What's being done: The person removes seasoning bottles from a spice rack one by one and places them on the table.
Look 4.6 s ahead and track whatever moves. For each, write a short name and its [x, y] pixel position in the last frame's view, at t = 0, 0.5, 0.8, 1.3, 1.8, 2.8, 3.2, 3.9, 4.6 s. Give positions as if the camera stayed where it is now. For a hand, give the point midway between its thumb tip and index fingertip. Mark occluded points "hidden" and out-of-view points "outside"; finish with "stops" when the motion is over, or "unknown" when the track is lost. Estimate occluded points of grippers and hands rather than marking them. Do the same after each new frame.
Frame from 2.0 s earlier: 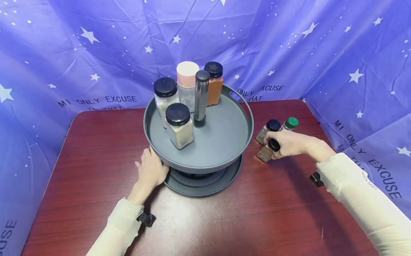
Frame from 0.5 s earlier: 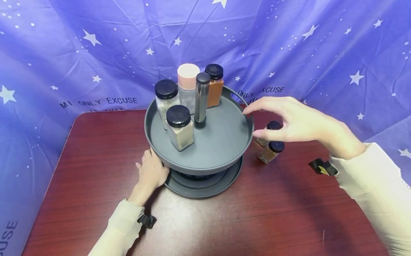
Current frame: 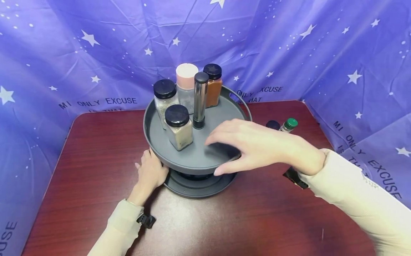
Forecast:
black-lidded jar of beige powder: [179, 128] [179, 128] [179, 128] [179, 128] [181, 129] [187, 133] [187, 133] [191, 134] [204, 134]
black-lidded jar of white-green seasoning: [165, 102] [165, 102] [165, 102] [165, 102] [165, 103] [166, 113] [166, 113] [167, 116] [173, 126]
right hand: [218, 159] [201, 169] [198, 171] [204, 175] [208, 175] [217, 176] [197, 177] [206, 174] [229, 171]

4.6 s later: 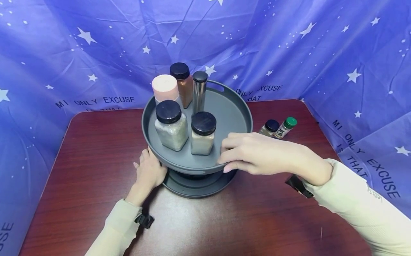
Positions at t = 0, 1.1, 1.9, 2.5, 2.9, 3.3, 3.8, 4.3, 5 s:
black-lidded jar of beige powder: [203, 134] [219, 128] [219, 128] [219, 128] [223, 124] [229, 115] [230, 114] [230, 114] [230, 99]
black-lidded jar of white-green seasoning: [171, 126] [188, 134] [188, 134] [188, 134] [198, 136] [209, 136] [211, 133] [211, 133] [225, 128]
right hand: [228, 171] [247, 150] [201, 173] [196, 167] [209, 168] [233, 164] [206, 169] [192, 164] [226, 166]

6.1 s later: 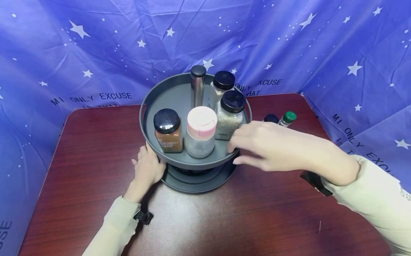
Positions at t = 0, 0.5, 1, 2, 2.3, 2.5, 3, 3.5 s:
black-lidded jar of beige powder: [222, 87] [222, 87] [222, 87] [222, 87] [222, 87] [221, 86] [220, 86] [229, 76]
right hand: [239, 158] [260, 138] [261, 122] [230, 89] [224, 90] [222, 89] [225, 92] [234, 78]

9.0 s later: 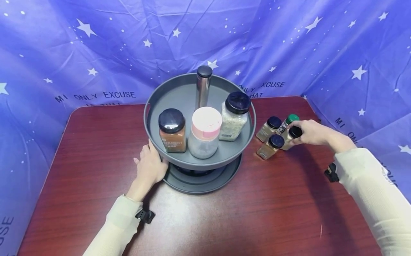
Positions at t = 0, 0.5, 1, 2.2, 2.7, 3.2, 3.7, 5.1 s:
right hand: [295, 137] [296, 134] [301, 127] [283, 91] [262, 98] [239, 106] [232, 116] [234, 115]

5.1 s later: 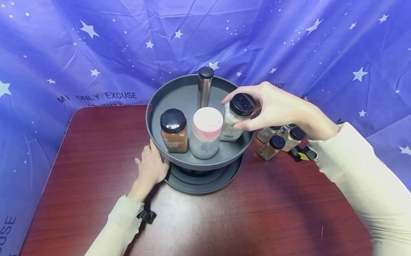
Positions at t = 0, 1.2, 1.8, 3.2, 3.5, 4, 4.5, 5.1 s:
black-lidded jar of white-green seasoning: [238, 118] [266, 92] [296, 91] [287, 131] [282, 137] [272, 149] [267, 158] [264, 164]
right hand: [235, 116] [271, 89] [302, 88] [288, 128] [283, 136] [276, 149] [271, 160] [271, 166]

